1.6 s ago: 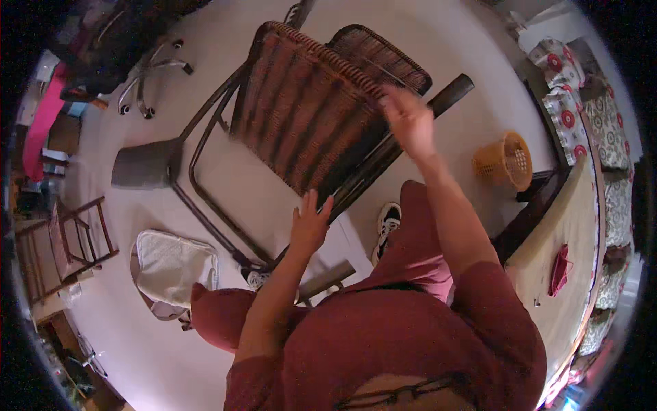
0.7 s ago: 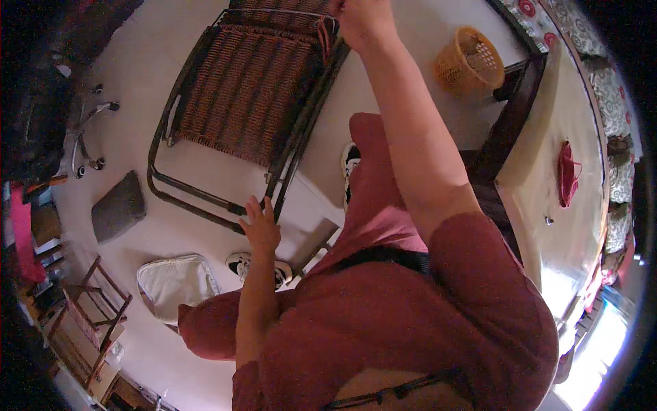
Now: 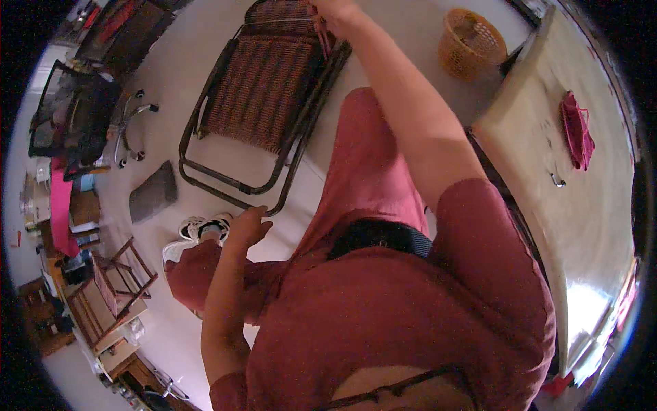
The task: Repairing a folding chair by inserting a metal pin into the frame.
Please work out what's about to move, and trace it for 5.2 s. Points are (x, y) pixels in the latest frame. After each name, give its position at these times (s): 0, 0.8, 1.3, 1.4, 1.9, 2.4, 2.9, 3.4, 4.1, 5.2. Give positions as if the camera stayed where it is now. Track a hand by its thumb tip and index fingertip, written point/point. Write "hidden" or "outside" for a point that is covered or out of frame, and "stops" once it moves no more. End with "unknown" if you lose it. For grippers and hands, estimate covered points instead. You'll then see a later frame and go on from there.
brown wicker folding chair: (259, 98) (261, 101) (256, 96) (252, 97) (237, 109) (241, 117) (246, 112) (242, 113) (251, 112) (211, 130)
small metal pin: hidden (358, 92) (351, 50) (342, 33) (295, 73) (320, 142) (303, 122) (282, 151) hidden (224, 182)
left hand: (269, 223)/(264, 206) (287, 183)/(280, 179) (275, 172)/(268, 172) (269, 171)/(260, 170) (215, 180)/(206, 178) (236, 198)/(227, 193) (248, 183)/(238, 170) (289, 178)/(290, 175) (225, 214)/(225, 206) (227, 188)/(231, 184)
right hand: (305, 2)/(303, 3) (358, 99)/(360, 101) (351, 55)/(354, 61) (341, 41)/(345, 47) (288, 85)/(290, 90) (314, 132)/(317, 134) (305, 128)/(308, 127) (276, 145)/(285, 143) (311, 75)/(306, 60) (239, 117)/(242, 121)

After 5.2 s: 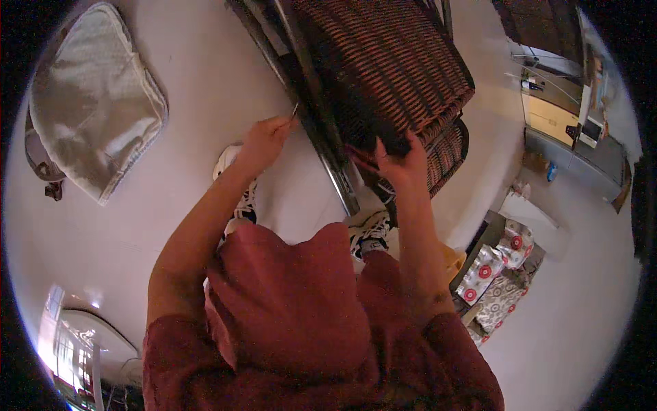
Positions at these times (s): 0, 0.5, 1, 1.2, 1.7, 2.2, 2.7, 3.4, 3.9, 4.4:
brown wicker folding chair: (380, 67) (381, 74) (381, 75) (379, 75) (369, 77) (369, 78) (368, 77) (361, 87) (354, 82) (353, 91)
small metal pin: (295, 110) (305, 105) (309, 98) (311, 99) (308, 102) (305, 104) (326, 119) (306, 126) (306, 126) (312, 125)
left hand: (290, 123)/(293, 122) (300, 116)/(299, 113) (304, 104)/(300, 104) (305, 102)/(302, 102) (301, 104)/(299, 104) (300, 104)/(294, 105) (319, 121)/(313, 122) (303, 131)/(300, 126) (300, 130)/(299, 125) (304, 127)/(293, 123)
right hand: (405, 131)/(394, 126) (391, 135)/(383, 131) (395, 137)/(384, 130) (395, 135)/(384, 129) (374, 153)/(379, 169) (314, 134)/(330, 112) (332, 149)/(349, 129) (339, 138)/(351, 113) (346, 150)/(356, 118) (405, 194)/(415, 206)

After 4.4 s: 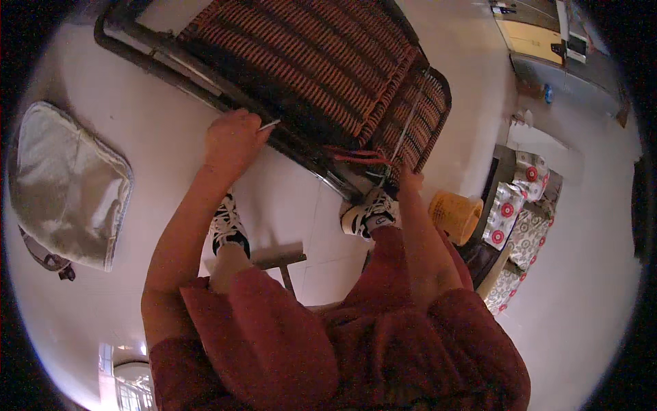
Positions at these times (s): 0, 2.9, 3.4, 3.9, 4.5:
brown wicker folding chair: (303, 72) (609, 288) (545, 304) outside (566, 266)

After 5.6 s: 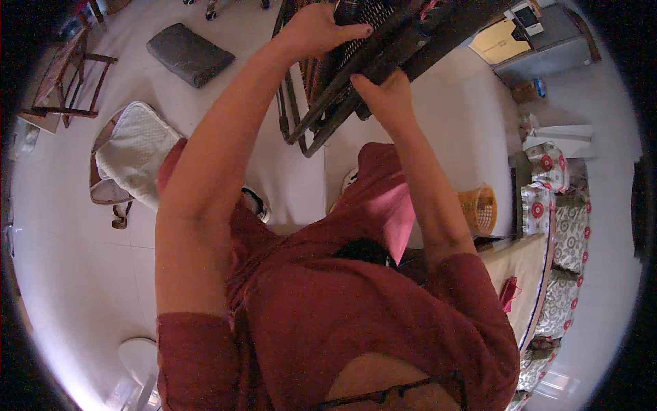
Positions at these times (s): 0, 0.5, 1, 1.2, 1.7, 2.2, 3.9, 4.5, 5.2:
brown wicker folding chair: (364, 51) (365, 45) (364, 38) (375, 38) (378, 46) (365, 43) (368, 29) (376, 30) (386, 30)
small metal pin: hidden hidden hidden (309, 12) (294, 113) (334, 118) (339, 98) (329, 104) (343, 98)
left hand: (367, 28)/(353, 25) (344, 33)/(315, 29) (324, 49)/(307, 33) (332, 45)/(311, 31) (300, 117)/(303, 129) (331, 110)/(338, 113) (331, 95)/(333, 95) (336, 96)/(331, 92) (344, 107)/(336, 102)
right hand: (353, 76)/(358, 69) (357, 77)/(359, 71) (356, 79)/(360, 70) (362, 77)/(365, 67) (367, 75)/(367, 69) (360, 74)/(362, 66) (356, 73)/(350, 63) (341, 90)/(337, 75) (395, 69)/(343, 66)

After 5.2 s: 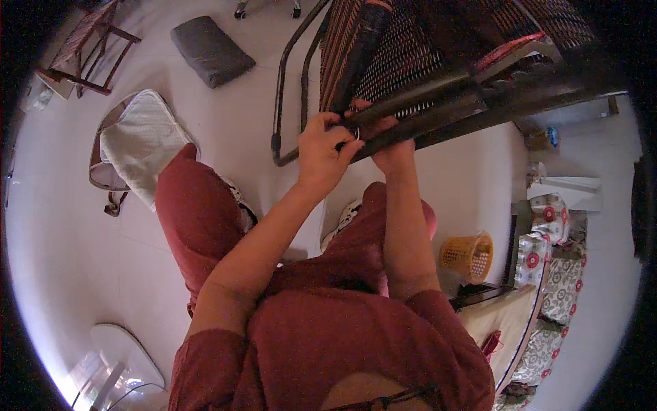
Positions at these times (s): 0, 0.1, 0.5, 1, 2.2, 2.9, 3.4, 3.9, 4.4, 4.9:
brown wicker folding chair: (416, 67) (420, 71) (422, 72) (421, 68) (417, 75) (422, 73) (430, 80) (433, 93) (445, 133) (428, 135)
small metal pin: (357, 135) (359, 134) (364, 136) (361, 138) (364, 141) (361, 135) (375, 139) (381, 142) (356, 154) (364, 127)
left hand: (357, 144)/(349, 138) (358, 146)/(351, 140) (361, 149)/(355, 142) (359, 147)/(352, 142) (355, 152)/(354, 148) (350, 138)/(350, 138) (363, 152)/(359, 151) (370, 112)/(364, 83) (417, 110)/(428, 72) (433, 84)/(439, 63)
right hand: (417, 111)/(363, 99) (399, 107)/(361, 100) (381, 102)/(364, 94) (377, 89)/(355, 83) (372, 116)/(368, 110) (364, 134)/(363, 119) (368, 144)/(376, 122) (373, 145)/(382, 128) (347, 159)/(365, 136) (347, 143)/(365, 122)

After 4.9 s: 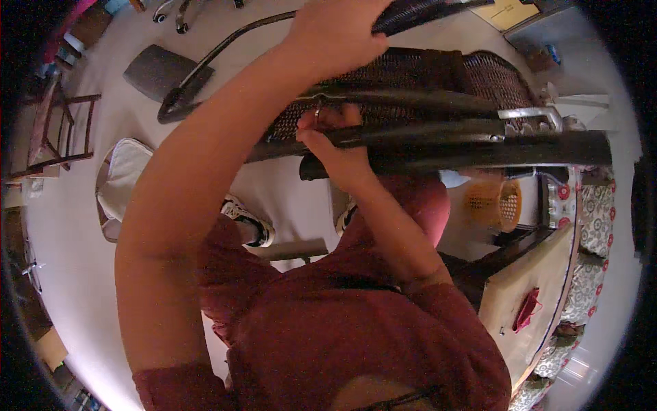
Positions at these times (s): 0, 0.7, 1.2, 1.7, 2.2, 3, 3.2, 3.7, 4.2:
brown wicker folding chair: (395, 98) (235, 45) (176, 65) (133, 71) (192, 34) (271, 26) (295, 39) (290, 46) (215, 52)
small metal pin: (317, 111) (245, 103) hidden hidden hidden hidden hidden hidden hidden
left hand: (379, 31)/(377, 1) (142, 49)/(120, 37) (151, 109)/(112, 107) (164, 92)/(139, 77) (194, 66)/(154, 49) (256, 51)/(187, 13) (271, 14)/outside (164, 86)/(170, 26) (143, 143)/(117, 104)
right hand: (303, 138)/(318, 105) (256, 125)/(247, 103) (247, 106)/(237, 83) (257, 97)/(241, 69) (279, 92)/(270, 69) (297, 98)/(298, 76) (304, 96)/(303, 78) (304, 124)/(298, 115) (290, 80)/(287, 59)

